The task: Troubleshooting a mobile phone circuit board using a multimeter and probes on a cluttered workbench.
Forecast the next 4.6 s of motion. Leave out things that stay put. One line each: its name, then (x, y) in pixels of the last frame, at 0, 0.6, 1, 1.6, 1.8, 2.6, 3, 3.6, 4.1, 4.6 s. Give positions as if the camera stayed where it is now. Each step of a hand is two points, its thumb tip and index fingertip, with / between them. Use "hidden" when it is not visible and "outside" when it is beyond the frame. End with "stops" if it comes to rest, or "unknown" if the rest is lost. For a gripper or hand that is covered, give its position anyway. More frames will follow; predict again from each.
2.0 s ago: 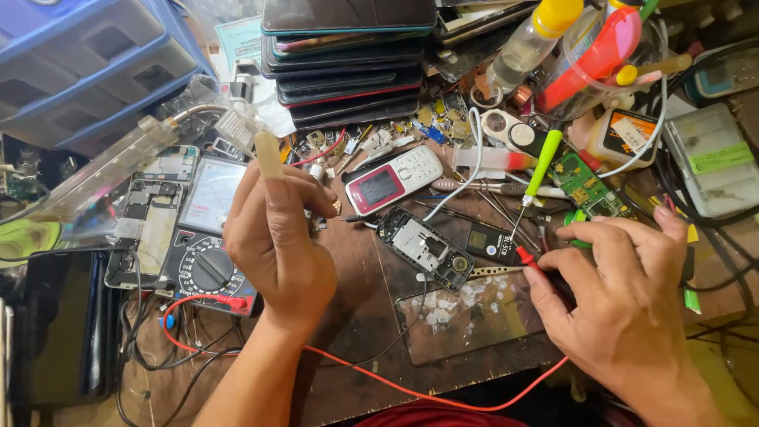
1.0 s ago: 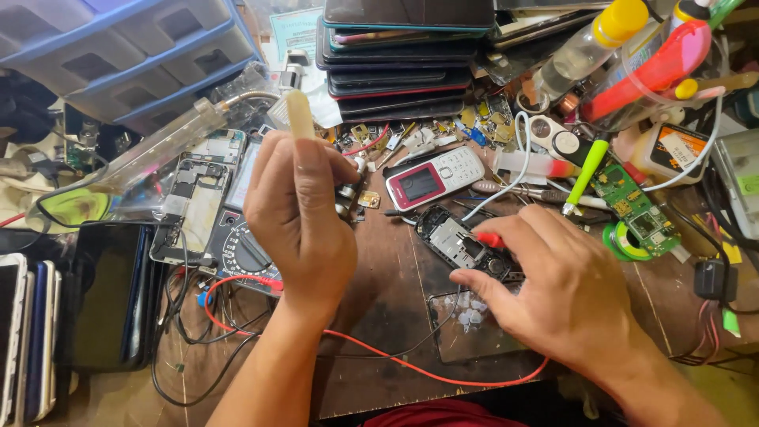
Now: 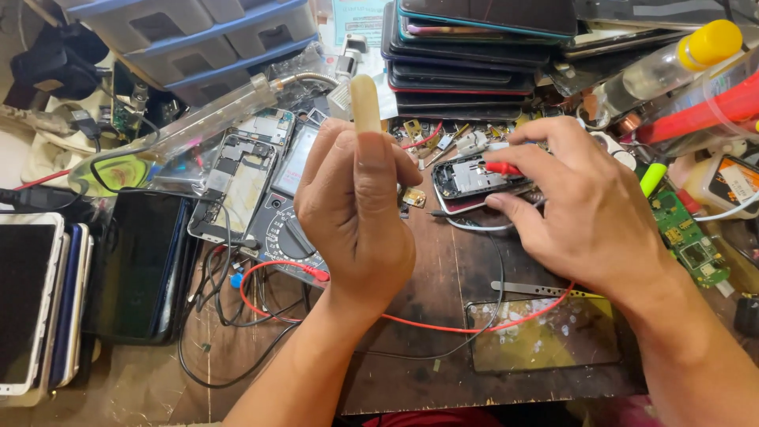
red multimeter probe: (502, 168) (502, 233) (490, 245) (497, 227) (510, 229) (651, 282) (751, 313) (705, 318) (650, 282) (632, 261)
black and silver phone chassis: (477, 176) (503, 162) (503, 162) (503, 162) (516, 165) (510, 166) (495, 158) (471, 160) stops
white and red keypad phone: (472, 202) hidden hidden hidden (520, 199) (533, 193) (520, 183) (499, 182) stops
left hand: (364, 144)/(414, 185) (497, 162)/(475, 189) (516, 195)/(504, 187) (487, 208)/(518, 180) (498, 194)/(526, 178) (531, 272)/(532, 240) (471, 222)/(498, 221) (576, 272)/(594, 208) (550, 220)/(538, 224) (575, 268)/(577, 244)
right hand: (494, 203)/(497, 160) (488, 241)/(495, 215) (507, 237)/(499, 225) (500, 229)/(513, 222) (519, 232)/(532, 232) (634, 266)/(667, 257) (703, 293)/(730, 291) (649, 293)/(691, 288) (595, 271)/(619, 249) (571, 247)/(583, 226)

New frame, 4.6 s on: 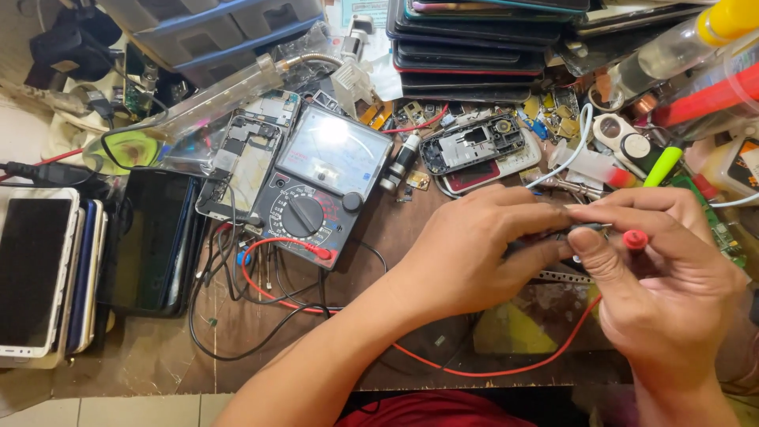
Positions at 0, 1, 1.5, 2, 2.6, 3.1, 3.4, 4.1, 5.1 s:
red multimeter probe: (634, 241) (605, 259) (578, 266) (603, 250) (609, 236) (570, 244) (619, 232) (586, 232) (740, 243)
black multimeter probe: hidden hidden hidden (434, 398) (517, 233) (532, 217) (541, 206) (526, 212) (522, 231)
left hand: (574, 245)/(579, 223) outside (361, 392)/(367, 373) (398, 373)/(398, 369) (451, 234)/(455, 248) (602, 311)/(563, 212) (545, 222)/(539, 200) (552, 215)/(554, 202) (564, 221)/(562, 220)
right hand: (573, 227)/(585, 206) (589, 229)/(582, 214) (597, 246)/(559, 229) (593, 240)/(574, 221) (584, 234)/(566, 202) (548, 246)/(544, 230) (573, 232)/(602, 222) (552, 230)/(556, 222) (757, 239)/(744, 219)

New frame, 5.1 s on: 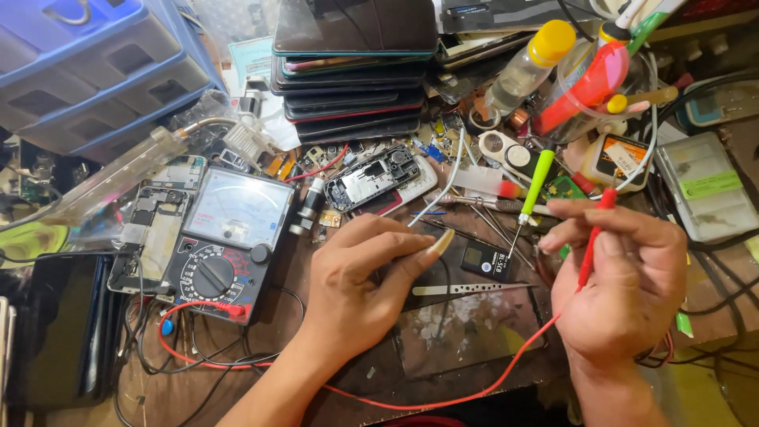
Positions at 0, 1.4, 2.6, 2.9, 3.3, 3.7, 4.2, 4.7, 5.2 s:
red multimeter probe: (595, 240) (497, 294) (456, 254) (457, 260) (462, 264) (459, 268) (465, 279) (471, 287) (472, 291)
black multimeter probe: (397, 263) hidden (394, 270) (393, 279) (400, 281) (399, 287) (403, 297) (408, 302) (411, 306)
black and white folding magnifier: (514, 154) (514, 154) (514, 154) (514, 154) (510, 154) (538, 139) (550, 223) (582, 231) (608, 206)
left hand: (432, 249)/(432, 247) (455, 314)/(448, 314) (437, 268)/(436, 266) (441, 274)/(438, 277) (444, 281)/(433, 287) (441, 290)/(433, 294) (445, 305)/(439, 308) (447, 312)/(442, 313) (449, 315)/(443, 317)
right hand: (605, 235)/(595, 217) (473, 292)/(471, 276) (599, 232)/(598, 226) (573, 201)/(571, 177) (523, 173)/(509, 136) (547, 164)/(561, 101) (563, 248)/(578, 188) (598, 257)/(611, 186) (634, 217)/(614, 186)

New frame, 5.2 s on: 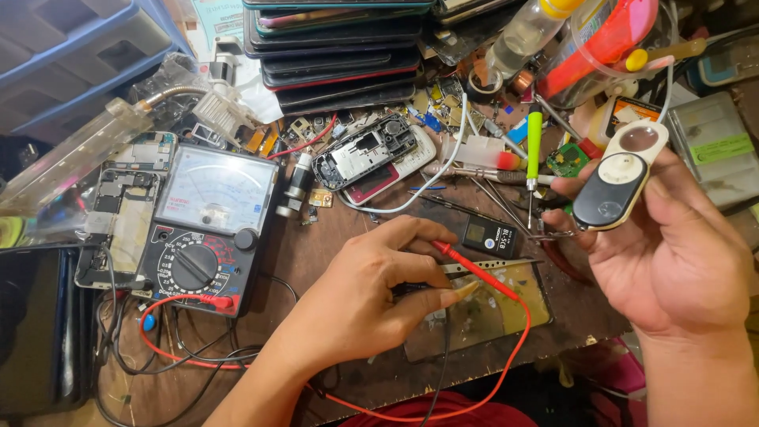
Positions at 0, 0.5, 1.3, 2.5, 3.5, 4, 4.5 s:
red multimeter probe: (477, 270) (477, 274) (492, 294) (494, 309) (511, 287) (490, 259) (502, 256)
black multimeter probe: (412, 288) (413, 292) hidden (422, 298) (427, 292) (417, 276) (431, 292)
black and white folding magnifier: (619, 174) (597, 159) (531, 171) (497, 232) (508, 237) (516, 232) (552, 236)
left hand: (453, 297)/(445, 299) (457, 298)/(450, 301) (473, 307)/(470, 308) (474, 313)/(478, 296) (480, 307)/(481, 296) (477, 281)/(472, 275) (481, 284)/(477, 286)
right hand: (646, 185)/(625, 152) (622, 169)/(599, 123) (537, 183)/(550, 151) (490, 260)/(490, 211) (481, 251)/(476, 234) (524, 221)/(510, 213) (538, 234)/(527, 228)

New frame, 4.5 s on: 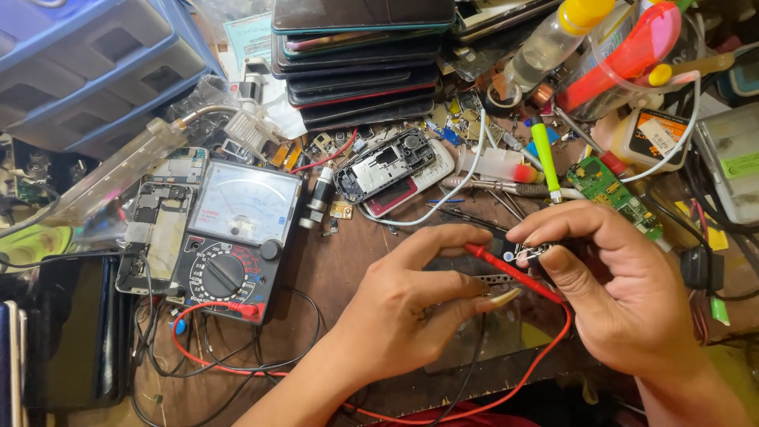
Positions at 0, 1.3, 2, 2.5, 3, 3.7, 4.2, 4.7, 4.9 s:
red multimeter probe: (512, 272) (501, 277) (507, 288) (535, 273) (554, 291) (537, 330) (514, 333) (504, 322) (498, 327)
black multimeter probe: (441, 306) (455, 306) hidden hidden (448, 299) (473, 289) (466, 288) (459, 283) (455, 293)
black and white folding magnifier: (563, 253) (569, 305) hidden hidden (569, 226) (556, 250) (546, 270) (546, 270) (542, 276)
left hand: (492, 299)/(487, 301) (491, 317)/(498, 310) (478, 307)/(476, 326) (498, 316)/(498, 310) (491, 304)/(490, 295) (461, 266)/(476, 282) (462, 262)/(468, 293) (455, 256)/(468, 289) (453, 264)/(463, 296)
right hand: (550, 250)/(539, 244) (539, 316)/(523, 296) (507, 245)/(508, 243) (526, 216)/(526, 218) (540, 221)/(539, 219) (529, 281)/(535, 266) (499, 262)/(527, 258) (502, 257)/(532, 253) (493, 261)/(521, 260)

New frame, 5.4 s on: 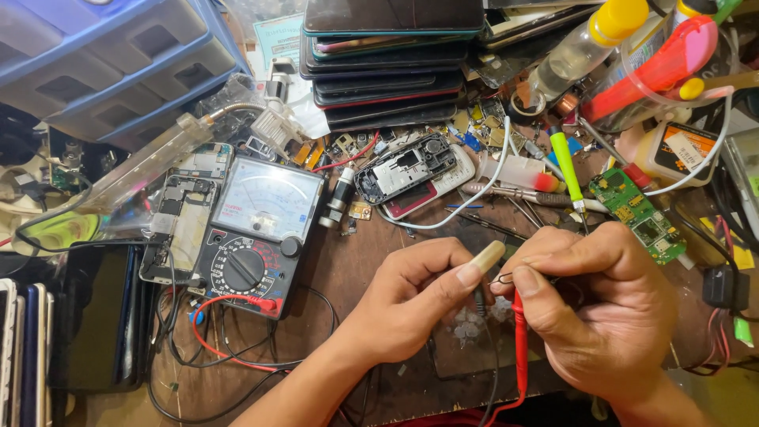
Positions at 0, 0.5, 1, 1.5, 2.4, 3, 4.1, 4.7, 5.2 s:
red multimeter probe: (521, 342) (550, 353) (511, 376) (515, 361) (550, 338) (553, 331) (546, 325) stops
black multimeter probe: (479, 297) (477, 287) (439, 273) (452, 282) (478, 305) (488, 290) stops
black and white folding magnifier: (569, 291) (595, 305) (533, 325) (551, 316) (586, 299) (581, 286) (569, 281) stops
left hand: (477, 267)/(479, 298) (472, 269)/(473, 273) (466, 260)/(465, 270) (491, 288)/(489, 273) (507, 299)/(501, 305) (508, 288)/(494, 298) (507, 287)/(502, 291) (508, 289)/(506, 291) (507, 288)/(499, 296)
right hand: (520, 274)/(550, 272) (551, 291)/(578, 283) (492, 323)/(496, 314) (513, 318)/(526, 309) (534, 298)/(540, 280) (531, 280)/(536, 271) (525, 278)/(543, 246) (528, 276)/(545, 247) (529, 273)/(553, 245)

